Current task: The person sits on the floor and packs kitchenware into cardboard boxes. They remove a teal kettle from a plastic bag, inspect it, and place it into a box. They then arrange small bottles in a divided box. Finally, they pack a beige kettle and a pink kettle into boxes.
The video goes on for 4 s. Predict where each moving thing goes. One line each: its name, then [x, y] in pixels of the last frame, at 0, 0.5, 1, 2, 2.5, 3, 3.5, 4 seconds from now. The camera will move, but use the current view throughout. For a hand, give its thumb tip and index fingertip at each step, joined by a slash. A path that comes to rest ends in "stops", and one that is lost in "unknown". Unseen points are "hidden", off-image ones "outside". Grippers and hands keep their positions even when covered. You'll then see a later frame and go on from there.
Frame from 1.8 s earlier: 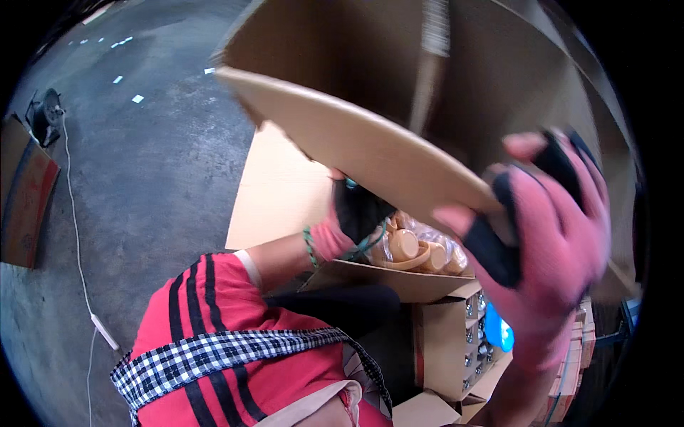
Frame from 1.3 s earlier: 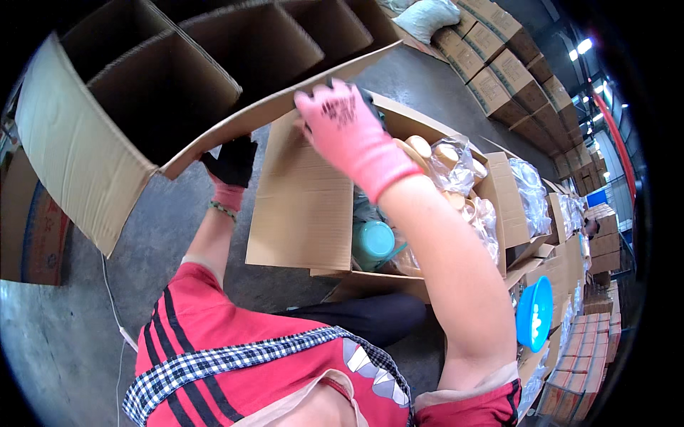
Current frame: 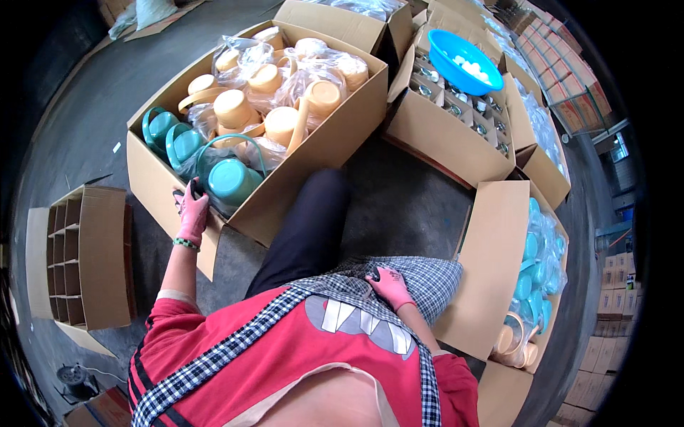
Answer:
cardboard box of beige and teal kettle parts: [256, 123] [252, 111] [247, 106] [240, 98] stops
left hand: [202, 197]/[194, 179] [222, 161]/[219, 148] [242, 164]/[225, 149] [309, 298]/[301, 298] [292, 271]/[284, 275] [344, 244]/[340, 247] [354, 255]/[352, 258] [349, 263]/[344, 268]
right hand: [367, 277]/[378, 273] [364, 290]/[376, 285] [367, 272]/[378, 259] [490, 321]/[496, 332] [479, 343]/[485, 353] [483, 335]/[491, 345] [500, 287]/[512, 293] [497, 304]/[507, 305]

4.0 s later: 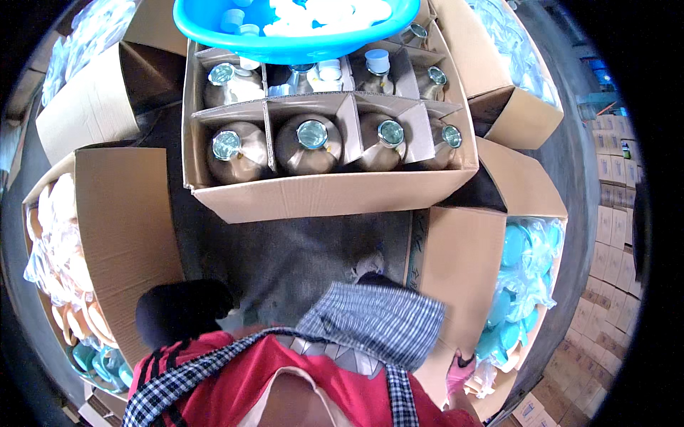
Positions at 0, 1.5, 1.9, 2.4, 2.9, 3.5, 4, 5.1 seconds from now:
blue plastic basin of white caps: [296, 21] [296, 21] [296, 21] outside outside outside stops
small white cap: hidden hidden hidden hidden hidden [266, 39] hidden [223, 138]
small white cap: [377, 61] [377, 61] [377, 61] [377, 61] [377, 61] [377, 61] [375, 60] [382, 129]
left hand: [287, 333]/[287, 332] [242, 212]/[233, 199] [204, 110]/[214, 126] [245, 15]/[259, 20] outside [272, 58]/[260, 29] [237, 151]/[231, 116] [265, 90]/[264, 89]
right hand: [458, 351]/[474, 346] [459, 334]/[477, 331] [449, 326]/[478, 319] [361, 259]/[388, 227] [359, 261]/[383, 228] [349, 249]/[369, 215] [368, 65]/[382, 55] [370, 131]/[385, 120]

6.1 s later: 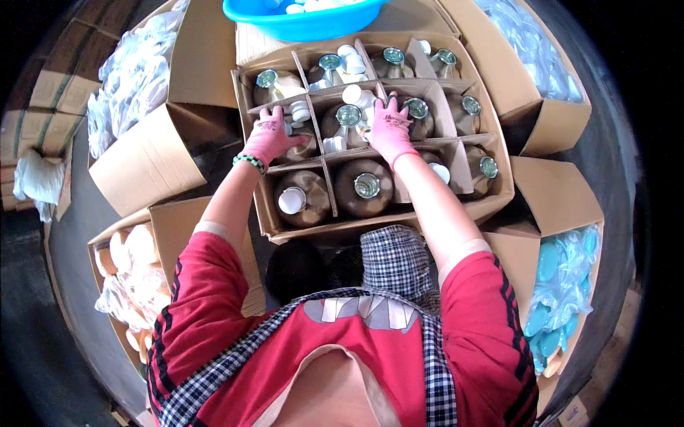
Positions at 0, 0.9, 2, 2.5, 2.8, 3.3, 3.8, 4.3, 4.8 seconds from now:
small white cap: [271, 115] [276, 132] stops
small white cap: [367, 130] [487, 166] stops
small white cap: hidden [338, 139] [370, 178] [365, 180] [366, 188] stops
small white cap: hidden hidden [377, 123] [396, 107] [412, 109] [411, 104] [417, 109] stops
small white cap: hidden hidden [351, 96] [351, 96] [351, 96] [350, 94] [353, 104] [356, 105] [346, 116]
small white cap: hidden hidden [366, 102] [366, 102] [366, 102] [366, 102] [369, 95] [476, 91] [478, 101]
left hand: [302, 139]/[278, 113] [344, 144]/[327, 137] [368, 206]/[377, 186] [387, 203]/[378, 187] [386, 160]/[377, 139] [358, 102]/[345, 81] [369, 133]/[353, 104] [369, 123]/[356, 110] [293, 118]/[277, 110]
right hand: [363, 132]/[382, 104] [474, 169]/[490, 156] [366, 137]/[375, 126] [389, 121]/[398, 92] [405, 117]/[412, 96] [396, 108]/[407, 98] [359, 105]/[356, 96] [470, 97]/[485, 85] [469, 101]/[482, 96]

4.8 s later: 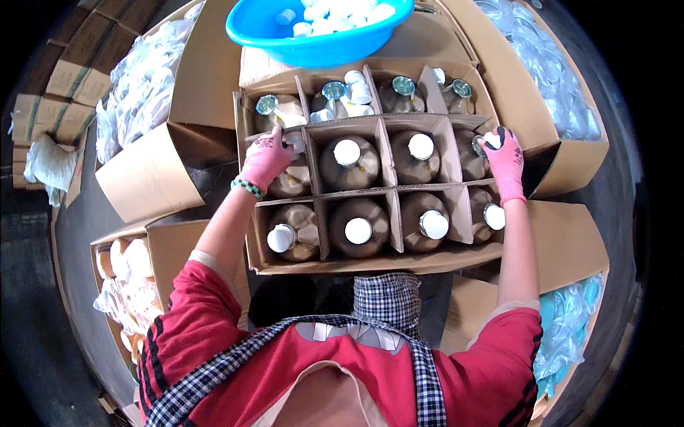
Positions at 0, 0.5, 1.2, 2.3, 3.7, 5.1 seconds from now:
small white cap: [293, 142] [297, 143] [253, 98] [270, 100] [262, 104] [262, 104]
small white cap: hidden hidden [361, 93] [361, 88] [463, 88] [463, 90]
small white cap: [438, 76] [438, 76] [438, 76] [438, 76] [438, 76] [401, 88]
small white cap: hidden hidden [295, 124] [295, 124] [298, 119] [332, 91]
left hand: [293, 147]/[279, 137] [305, 156]/[287, 148] [267, 101]/[243, 92] [286, 101]/[273, 96] [314, 116]/[305, 120] [357, 100]/[344, 85]
right hand: [481, 139]/[495, 133] [468, 137]/[483, 131] [472, 129]/[485, 133] [346, 108]/[353, 84] [452, 88]/[470, 87] [397, 99]/[404, 80]

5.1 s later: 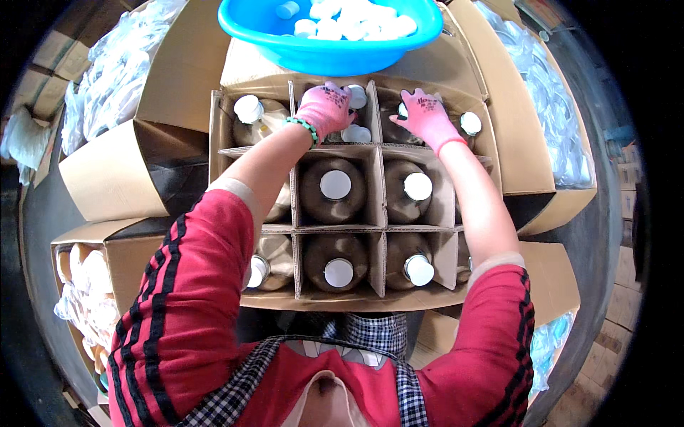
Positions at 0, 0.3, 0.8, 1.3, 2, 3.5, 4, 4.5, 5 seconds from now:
cardboard box of beige and teal kettle parts: [91, 299] [91, 299] [91, 299] [91, 299] [91, 299] [91, 299] [135, 369] [142, 375] [142, 339]
left hand: [353, 115]/[341, 95] [340, 112]/[326, 89] [322, 135]/[307, 119] [366, 107]/[357, 98] [363, 119]/[362, 104] [126, 382]/[123, 385] [174, 413]/[175, 409] [194, 425]/[195, 421] [170, 422]/[168, 420]
right hand: [396, 119]/[407, 100] [388, 107]/[393, 102] [374, 108]/[388, 91] [349, 138]/[356, 112] [347, 130]/[350, 111] [333, 323]/[342, 290] [292, 325]/[296, 313] [295, 337]/[306, 313] [288, 346]/[294, 325]

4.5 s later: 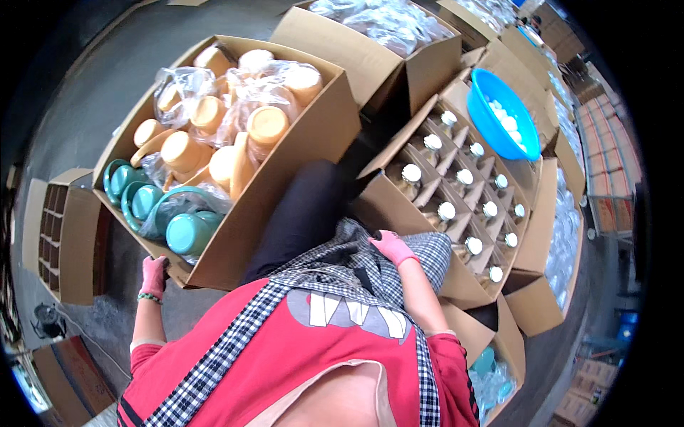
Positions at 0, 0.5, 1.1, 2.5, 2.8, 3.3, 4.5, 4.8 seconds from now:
cardboard box of beige and teal kettle parts: [219, 155] [212, 150] [227, 107] stops
cardboard box of bagged pink kettles: [374, 37] [374, 37] [374, 37] [376, 29] [365, 57] stops
cardboard box of bagged pale blue kettles: [558, 240] [558, 240] [558, 240] [558, 240] [558, 240] [558, 240] [549, 260] [555, 253]
left hand: [165, 255]/[167, 254] [128, 239]/[123, 237] [338, 90]/[321, 90] [395, 77]/[382, 66] [381, 124]/[362, 114] [364, 144]/[358, 118] [333, 136]/[331, 103] [335, 135]/[332, 104]
right hand: [368, 240]/[379, 235] [375, 233]/[385, 226] [421, 246]/[434, 244] [443, 270]/[448, 268] [436, 254]/[442, 253] [429, 243]/[438, 244] [536, 259]/[539, 270] [532, 263]/[532, 272]

